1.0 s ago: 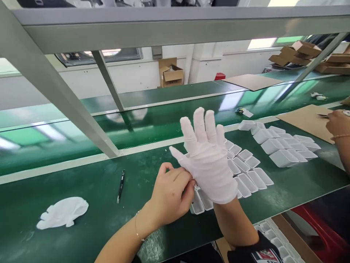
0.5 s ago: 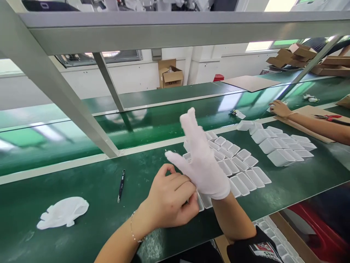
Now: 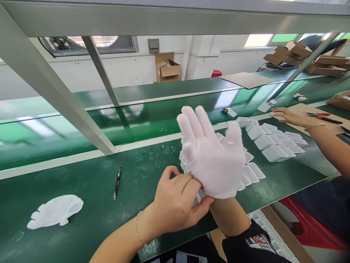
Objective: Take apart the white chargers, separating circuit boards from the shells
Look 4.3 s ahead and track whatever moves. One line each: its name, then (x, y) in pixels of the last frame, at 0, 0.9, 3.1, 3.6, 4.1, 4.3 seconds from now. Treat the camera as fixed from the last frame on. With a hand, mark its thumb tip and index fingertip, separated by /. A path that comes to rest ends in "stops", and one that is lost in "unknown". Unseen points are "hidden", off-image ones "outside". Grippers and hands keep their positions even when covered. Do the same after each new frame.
left hand: (208, 192)/(200, 195) (203, 189)/(196, 188) unknown
right hand: (227, 124)/(194, 102) (232, 122)/(202, 108) unknown

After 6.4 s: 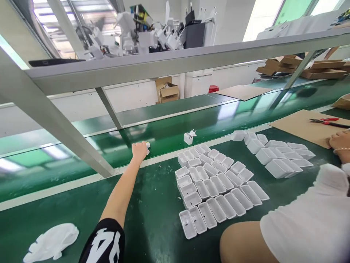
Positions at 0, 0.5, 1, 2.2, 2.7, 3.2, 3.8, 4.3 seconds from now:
circuit board with wired white plug cover: (148, 145) (141, 149) (159, 152) hidden hidden (174, 173) (169, 184) (169, 172)
white charger shell: (182, 173) (182, 173) (182, 173) (182, 173) (166, 181) (156, 184) stops
left hand: (150, 152)/(146, 148) (145, 154)/(141, 152) (158, 140)/(146, 149) (185, 181)/(184, 178) (174, 183)/(168, 162) (176, 220)/(155, 185) (158, 213)/(149, 187) (141, 207)/(145, 174)

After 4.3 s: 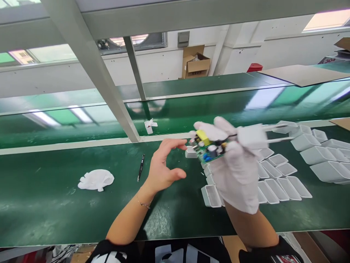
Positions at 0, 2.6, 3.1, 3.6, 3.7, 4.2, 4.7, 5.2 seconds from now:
circuit board with wired white plug cover: (212, 145) hidden (180, 184) (187, 184) (187, 185) (187, 194) (186, 189) (186, 185)
white charger shell: (191, 152) (166, 176) (165, 175) (167, 176) (166, 176) (168, 182) (167, 181) (165, 178)
left hand: (192, 168)/(186, 141) (163, 164)/(169, 159) (164, 162)/(168, 158) (166, 160)/(169, 159) (166, 161)/(168, 160) (164, 169)/(166, 164) (166, 167)/(166, 163) (167, 165)/(165, 161)

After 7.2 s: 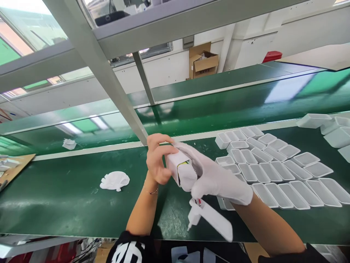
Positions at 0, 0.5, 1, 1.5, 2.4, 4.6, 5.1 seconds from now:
circuit board with wired white plug cover: (186, 175) (189, 165) (186, 165) (189, 170) (194, 175) (158, 200) (168, 208)
white charger shell: (178, 167) (187, 158) (184, 160) (188, 167) (192, 174) (160, 199) (166, 207)
left hand: (171, 171)/(180, 154) (193, 169)/(193, 147) (198, 171)/(191, 147) (197, 177)/(196, 153) (201, 190)/(202, 164) (163, 214)/(156, 192) (174, 223)/(166, 197)
right hand: (181, 198)/(166, 152) (180, 171)/(179, 141) (193, 152)/(178, 139) (190, 165)/(178, 155) (236, 221)/(191, 159) unknown

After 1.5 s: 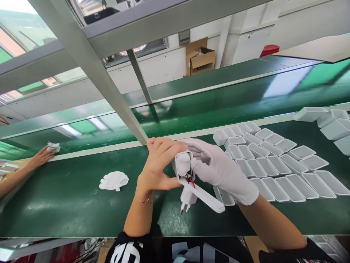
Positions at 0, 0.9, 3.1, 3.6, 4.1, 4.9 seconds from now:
circuit board with wired white plug cover: (185, 168) (188, 172) (157, 198) (167, 206) (145, 157) (165, 189)
white charger shell: (183, 165) (186, 172) (159, 197) (165, 205) (156, 168) (172, 183)
left hand: (193, 175)/(190, 150) (197, 187)/(197, 161) (162, 212)/(155, 191) (173, 220)/(165, 195) (140, 166)/(166, 163) (175, 196)/(166, 176)
right hand: (185, 162)/(174, 153) (226, 217)/(182, 157) unknown

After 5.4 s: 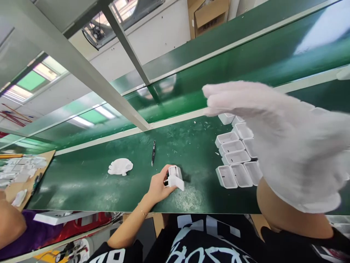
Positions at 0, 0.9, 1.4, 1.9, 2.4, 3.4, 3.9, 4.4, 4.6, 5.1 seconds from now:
circuit board with wired white plug cover: (174, 178) hidden hidden (187, 149) (198, 153) (200, 182) (191, 155) (181, 159) (178, 161) (184, 155)
white charger shell: (174, 175) hidden hidden (184, 145) (190, 151) (180, 146) (185, 146) (181, 158) (179, 161) (181, 152)

